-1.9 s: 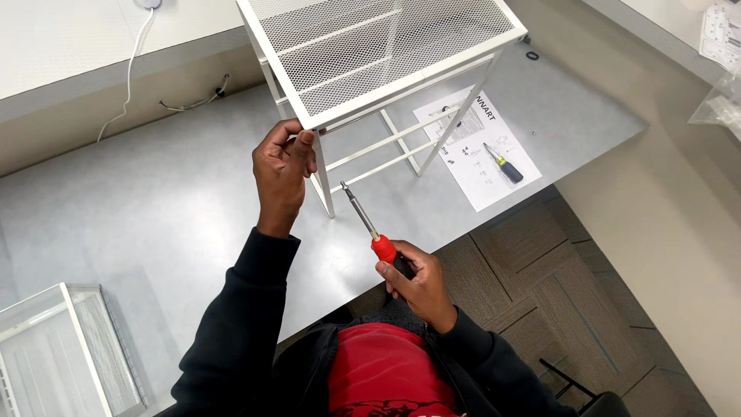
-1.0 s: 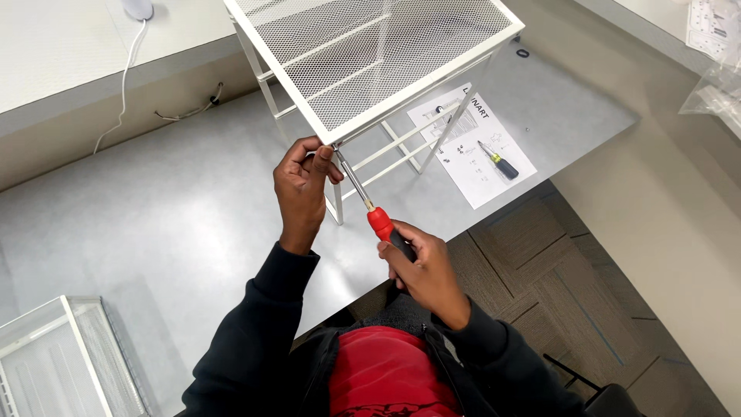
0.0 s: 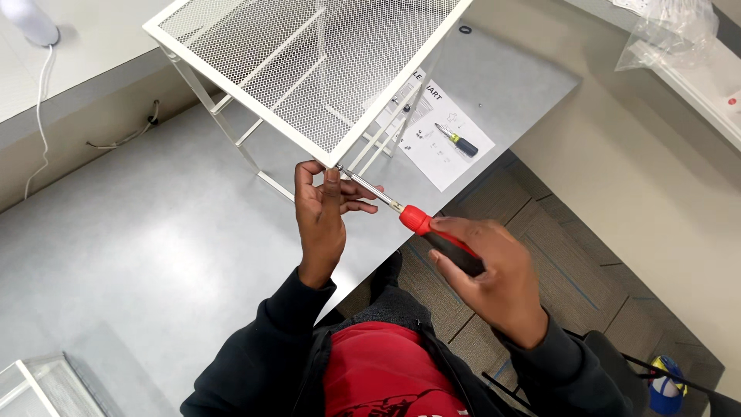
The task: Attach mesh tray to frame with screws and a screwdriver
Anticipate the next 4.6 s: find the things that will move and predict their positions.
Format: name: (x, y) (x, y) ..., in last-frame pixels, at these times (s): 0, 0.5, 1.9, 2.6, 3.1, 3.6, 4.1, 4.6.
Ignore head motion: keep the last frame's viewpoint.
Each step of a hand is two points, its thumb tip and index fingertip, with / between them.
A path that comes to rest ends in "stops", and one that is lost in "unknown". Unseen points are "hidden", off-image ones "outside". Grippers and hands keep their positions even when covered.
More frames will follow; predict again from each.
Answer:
white metal frame with mesh top: (310, 72) (310, 73) (302, 69) (300, 69) (299, 66) stops
red and black screwdriver: (416, 219) (420, 216) (409, 215) (407, 213) (406, 211) (402, 210) stops
small metal screw: (340, 168) (342, 166) (333, 165) (335, 162) (332, 161) stops
left hand: (328, 173)/(332, 168) (367, 178)/(338, 164) (349, 165)/(326, 158) (350, 161)/(328, 154) (349, 159)/(327, 152) (346, 159)/(323, 151) (348, 160)/(325, 151) (346, 162)/(322, 159)
right hand: (432, 253)/(432, 224) (435, 245)/(448, 229) (466, 242)/(451, 214) (478, 239)/(448, 228) (450, 259)/(443, 240) (448, 253)/(451, 216) (451, 249)/(446, 218) (431, 263)/(443, 236)

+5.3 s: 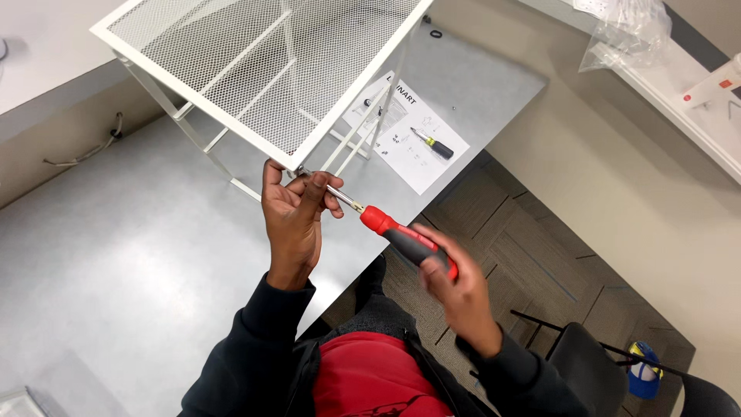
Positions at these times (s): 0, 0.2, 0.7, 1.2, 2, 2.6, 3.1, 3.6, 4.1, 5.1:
white metal frame with mesh top: (266, 73) (269, 72) (269, 72) (261, 72) (262, 85) (251, 103) (223, 128) (301, 134) stops
red and black screwdriver: (377, 221) (378, 218) (378, 221) (366, 225) (370, 238) (415, 222) (442, 158) (437, 131) (439, 155) (486, 164)
left hand: (323, 175)/(301, 164) (321, 170)/(299, 161) (326, 174)/(303, 158) (315, 175)/(294, 161) (280, 179)/(286, 194) (268, 188)/(295, 192) (220, 217)/(254, 248) (384, 146)/(356, 116) (405, 100)/(391, 48) (418, 186)/(412, 181)
right hand: (425, 262)/(415, 230) (436, 252)/(416, 229) (436, 253)/(414, 234) (404, 278)/(404, 236) (425, 265)/(403, 243) (460, 248)/(436, 234) (475, 186)/(452, 178) (467, 164)/(447, 153) (467, 194)/(453, 176) (511, 196)/(501, 183)

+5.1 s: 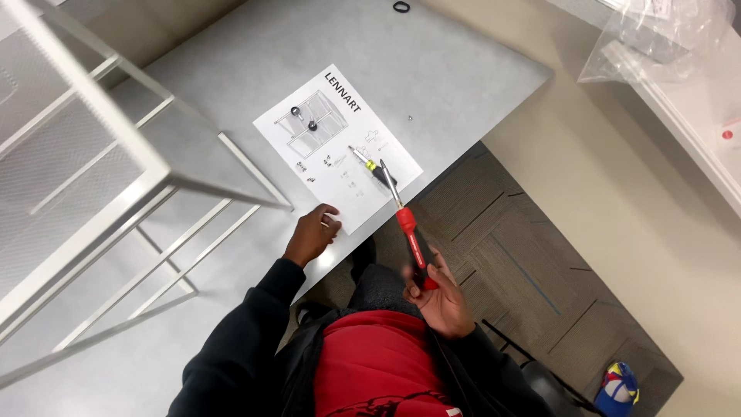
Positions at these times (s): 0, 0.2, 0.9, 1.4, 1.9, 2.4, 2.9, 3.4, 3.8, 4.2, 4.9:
red and black screwdriver: (406, 220) (429, 205) (461, 185) (449, 180) (449, 180) (427, 183) (406, 184) (398, 193) (392, 220) (369, 242) (316, 276)
small metal screw: (310, 180) (310, 180) hidden hidden hidden (331, 166) (348, 157) (337, 170) (329, 195) (297, 208) (228, 226)
left hand: (340, 224)/(337, 215) (320, 206)/(319, 197) (306, 183)/(306, 186) (301, 189)/(303, 189) (306, 189)/(299, 185) (334, 165)/(332, 160) (348, 154)/(348, 150) (337, 165)/(335, 162) (325, 192)/(326, 188) (292, 208)/(291, 205) (221, 239)/(239, 222)
right hand: (429, 268)/(423, 247) (453, 250)/(449, 232) (484, 225)/(476, 210) (476, 216)/(467, 203) (477, 216)/(468, 201) (463, 216)/(453, 198) (447, 211)/(435, 193) (440, 219)/(433, 196) (439, 242)/(426, 222) (427, 268)/(405, 243) (343, 322)/(330, 274)

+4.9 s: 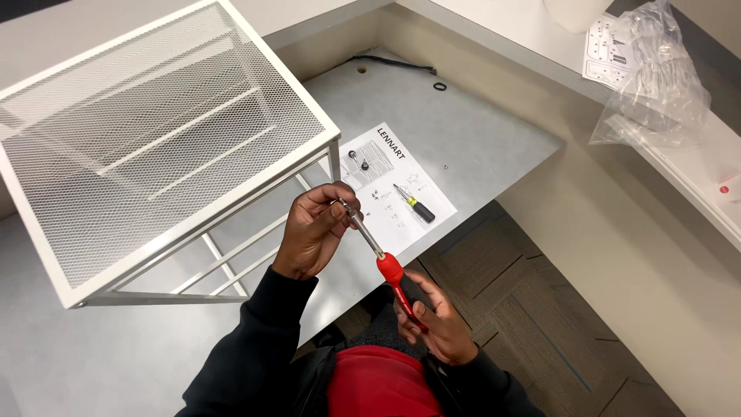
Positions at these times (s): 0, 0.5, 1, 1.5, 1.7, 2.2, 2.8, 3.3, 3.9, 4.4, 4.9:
red and black screwdriver: (389, 268) (395, 248) (386, 231) (380, 215) (380, 211) (393, 211) (389, 208) (394, 205) (393, 211) (393, 211) (393, 205)
small metal screw: (343, 203) (361, 167) (344, 156) (339, 143) (338, 140) (341, 142) (334, 145) stops
left hand: (344, 207)/(353, 200) (329, 175)/(308, 139) (319, 154)/(311, 144) (311, 149)/(304, 140) (313, 150)/(307, 142) stops
right hand: (415, 305)/(397, 272) (416, 288)/(395, 255) (407, 270)/(393, 242) (406, 253)/(394, 227) (406, 249)/(394, 224) (408, 261)/(418, 217) (409, 264)/(417, 212) (413, 259)/(418, 213) (436, 247)/(421, 222) (433, 255)/(423, 222) (418, 253)/(423, 208)

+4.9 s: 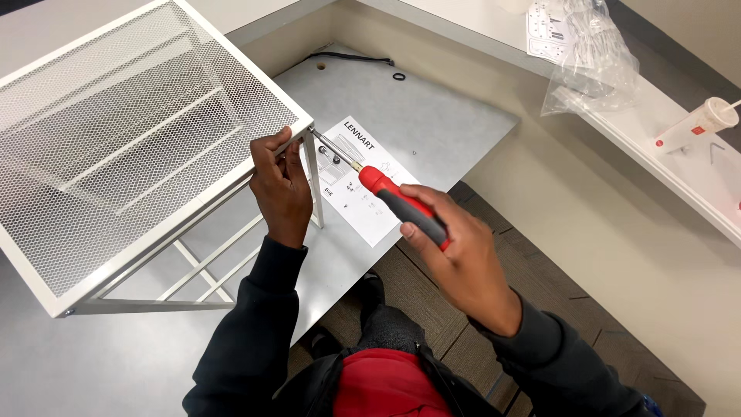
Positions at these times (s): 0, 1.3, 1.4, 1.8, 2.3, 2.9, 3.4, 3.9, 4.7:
left hand: (289, 142)/(285, 137) (290, 150)/(284, 143) (292, 151)/(285, 144) (292, 153)/(284, 144) (294, 156)/(287, 146) (295, 157)/(283, 140) (334, 162)/(347, 165) (340, 147)/(354, 155) (334, 137)/(347, 143)
right hand: (403, 222)/(402, 181) (407, 227)/(391, 219) (393, 243)/(398, 220) (402, 237)/(403, 219) (421, 217)/(389, 234) (408, 228)/(391, 223) (390, 245)/(397, 217) (395, 232)/(412, 193) (405, 225)/(409, 188)

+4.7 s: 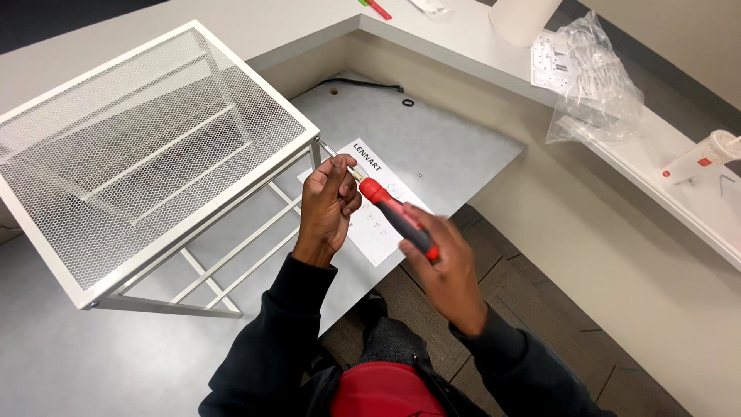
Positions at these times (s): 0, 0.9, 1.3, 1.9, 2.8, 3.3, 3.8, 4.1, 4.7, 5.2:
red and black screwdriver: (374, 192) (371, 189) (370, 189) (371, 185) (377, 179) (379, 179) (380, 182) (380, 184) (369, 244) (371, 266)
left hand: (341, 156)/(353, 162) (334, 151)/(347, 157) (334, 149)/(347, 157) (335, 146)/(350, 153) (341, 144)/(355, 151) (348, 149)/(361, 151) (353, 211)/(362, 203) (334, 253)/(340, 245) (217, 318)/(171, 311) (209, 326)/(184, 317)
right hand: (405, 242)/(410, 206) (429, 217)/(397, 221) (419, 227)/(407, 216) (404, 239)/(409, 199) (411, 235)/(420, 197) (415, 226)/(423, 193) (420, 225)/(416, 203) (423, 225)/(413, 206) (385, 305)/(371, 282) (354, 319)/(359, 308)

